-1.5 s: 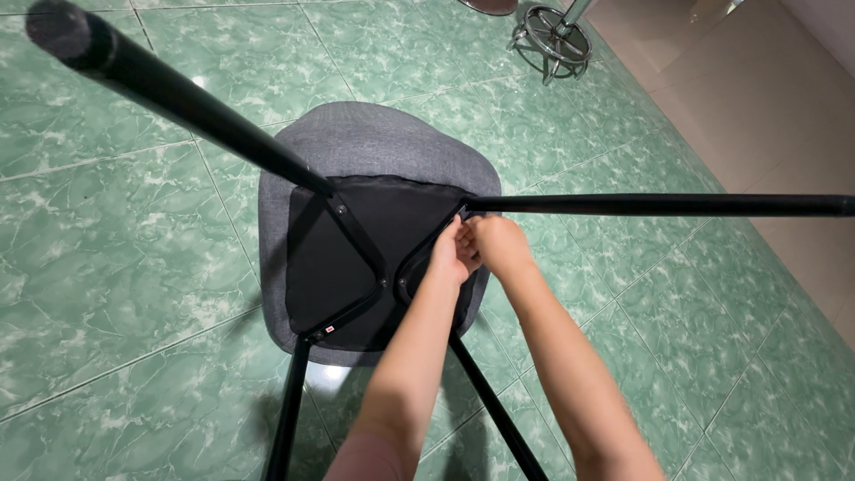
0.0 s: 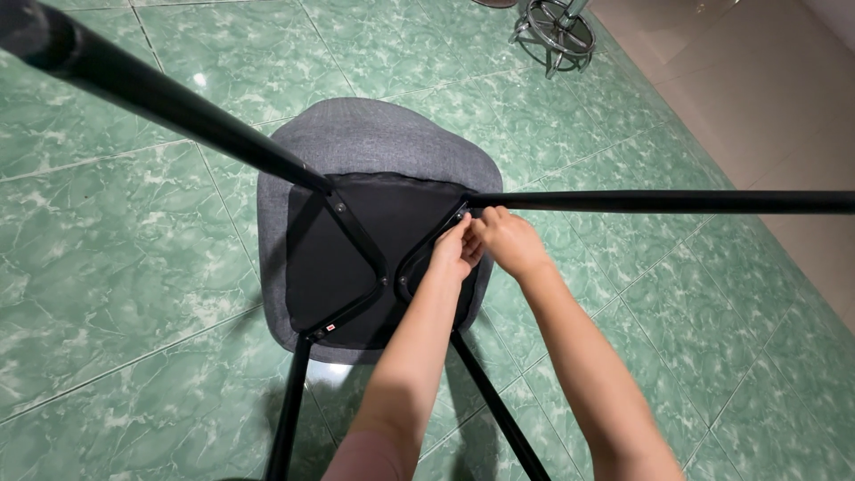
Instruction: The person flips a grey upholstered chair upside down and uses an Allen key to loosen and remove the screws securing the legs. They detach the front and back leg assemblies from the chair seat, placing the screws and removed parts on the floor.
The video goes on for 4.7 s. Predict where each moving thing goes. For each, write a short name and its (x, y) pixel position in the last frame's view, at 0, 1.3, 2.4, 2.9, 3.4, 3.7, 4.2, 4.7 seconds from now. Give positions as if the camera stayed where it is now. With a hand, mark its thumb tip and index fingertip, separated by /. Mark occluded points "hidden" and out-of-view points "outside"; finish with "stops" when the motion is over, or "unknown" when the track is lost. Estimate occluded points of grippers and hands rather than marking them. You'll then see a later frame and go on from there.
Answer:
right hand: (482, 233)/(482, 227) (468, 231)/(477, 233) (483, 222)/(488, 240) (476, 235)/(473, 225) (474, 228)/(480, 223) (469, 231)/(470, 229) (464, 221)/(470, 243) (478, 225)/(489, 233)

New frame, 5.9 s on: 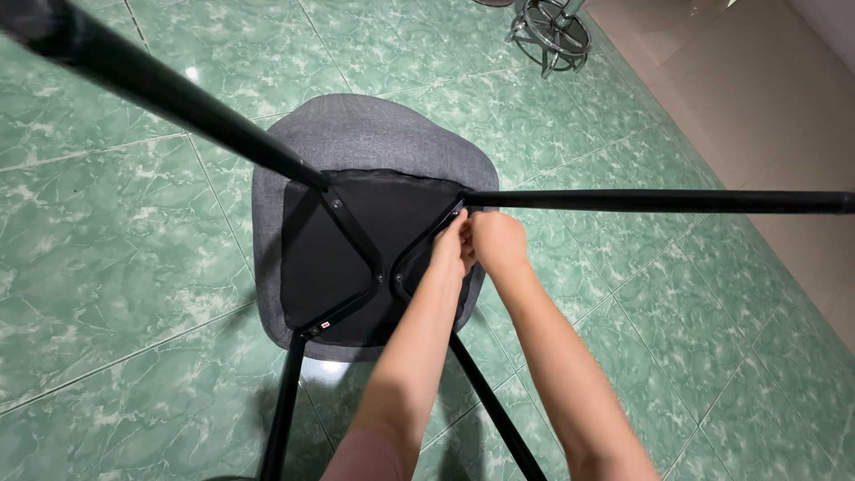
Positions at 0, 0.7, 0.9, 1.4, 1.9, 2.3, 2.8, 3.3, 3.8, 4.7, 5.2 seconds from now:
silver Allen key: hidden (467, 226) (467, 229) (460, 233) (479, 252) (495, 270) (519, 294) (506, 330) (482, 327) (448, 330) (449, 330)
black screw with washer: (456, 213) (456, 213) (456, 213) (456, 213) (459, 218) (467, 233) (532, 276) (537, 337) (521, 330) (508, 324) (508, 324)
left hand: (463, 211)/(471, 220) (460, 220)/(470, 221) (463, 222)/(472, 225) (461, 240)/(467, 245) (457, 242)/(462, 253) (457, 248)/(463, 254) (517, 287)/(522, 288) (509, 328)/(511, 327) (485, 328)/(486, 324) (438, 322)/(443, 319) (439, 324)/(444, 322)
right hand: (475, 227)/(478, 228) (491, 218)/(481, 228) (487, 222)/(481, 224) (469, 226)/(460, 228) (457, 218)/(460, 225) (472, 228)/(469, 229) (539, 276)/(531, 274) (542, 332)/(542, 327) (531, 335)/(546, 323) (463, 343)/(463, 335) (465, 344)/(465, 338)

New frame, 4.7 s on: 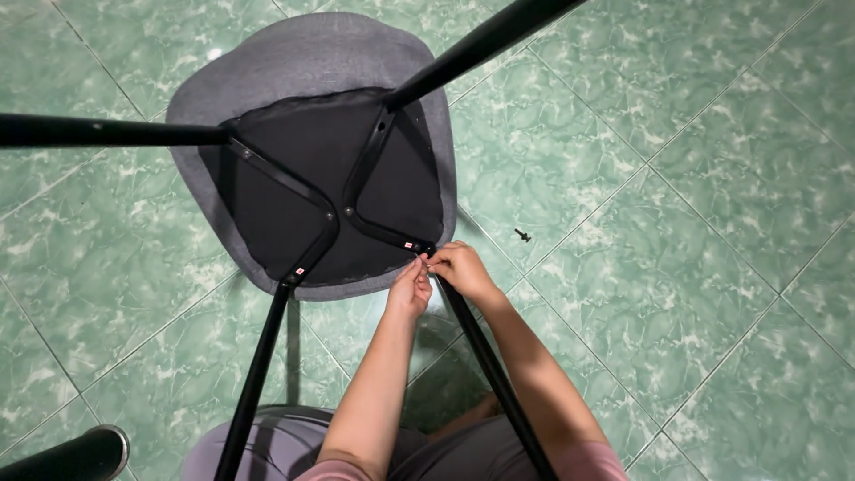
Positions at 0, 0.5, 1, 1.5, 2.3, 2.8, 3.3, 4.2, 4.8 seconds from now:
left hand: (418, 255)/(424, 251) (419, 257)/(425, 253) (420, 256)/(425, 252) (419, 257)/(423, 254) (413, 253)/(420, 253) (410, 255)/(415, 256) (411, 260)/(420, 258) (411, 258)/(411, 267) (410, 255)/(414, 260)
right hand: (433, 270)/(432, 263) (434, 270)/(432, 265) (436, 268)/(433, 263) (435, 268)/(434, 264) (428, 270)/(430, 269) (426, 271)/(428, 269) (419, 272)/(425, 269) (420, 274)/(418, 273) (413, 279)/(426, 269)

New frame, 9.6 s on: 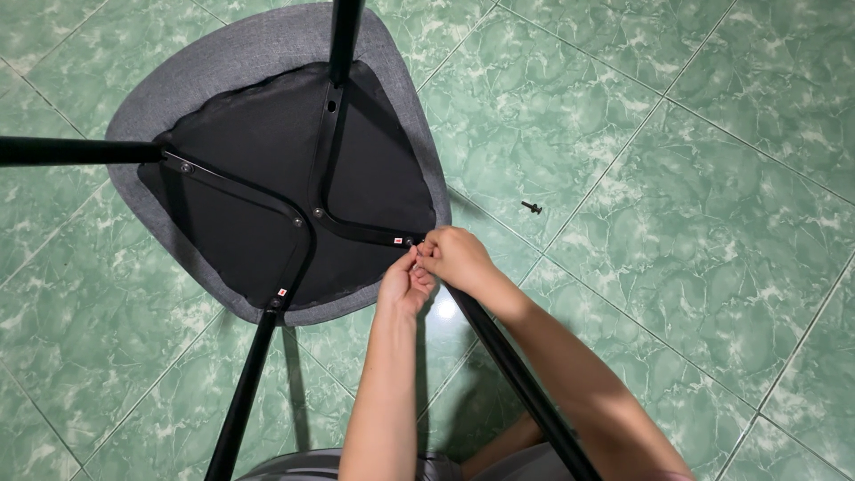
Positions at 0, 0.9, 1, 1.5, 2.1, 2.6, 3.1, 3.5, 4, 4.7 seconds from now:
right hand: (420, 261)/(430, 252) (417, 261)/(419, 252) (417, 258)/(412, 257) (415, 263)/(426, 259) (417, 268)/(426, 253) (425, 259)/(425, 252) (420, 265)/(425, 251) (420, 271)/(433, 251) (420, 260)/(430, 252) (416, 256)/(433, 258)

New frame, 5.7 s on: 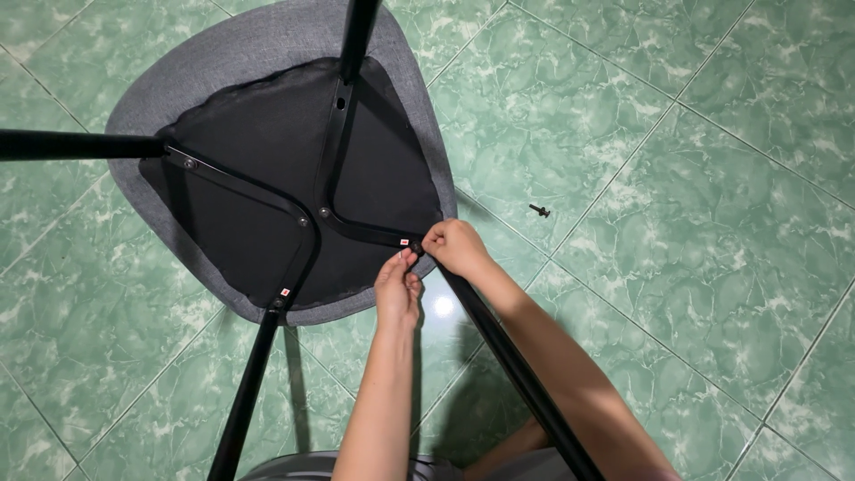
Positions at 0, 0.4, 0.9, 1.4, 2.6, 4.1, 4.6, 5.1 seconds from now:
silver Allen key: (407, 263) (414, 265) (413, 268) (408, 264) (483, 226) (344, 269) (337, 235) (344, 231)
black screw with washer: (417, 246) (417, 249) (414, 246) (413, 244) (535, 212) (526, 232) stops
left hand: (402, 258)/(408, 253) (410, 258)/(414, 253) (409, 262)/(411, 251) (415, 258)/(413, 247) (488, 223)/(490, 218) (356, 257)/(359, 257) (330, 287)/(304, 263) (338, 289)/(311, 259)
right hand: (427, 246)/(428, 242) (423, 253)/(427, 248) (421, 252)/(417, 241) (418, 247)/(417, 238) (538, 225)/(538, 217) (349, 292)/(350, 282) (344, 242)/(355, 243) (352, 235)/(364, 240)

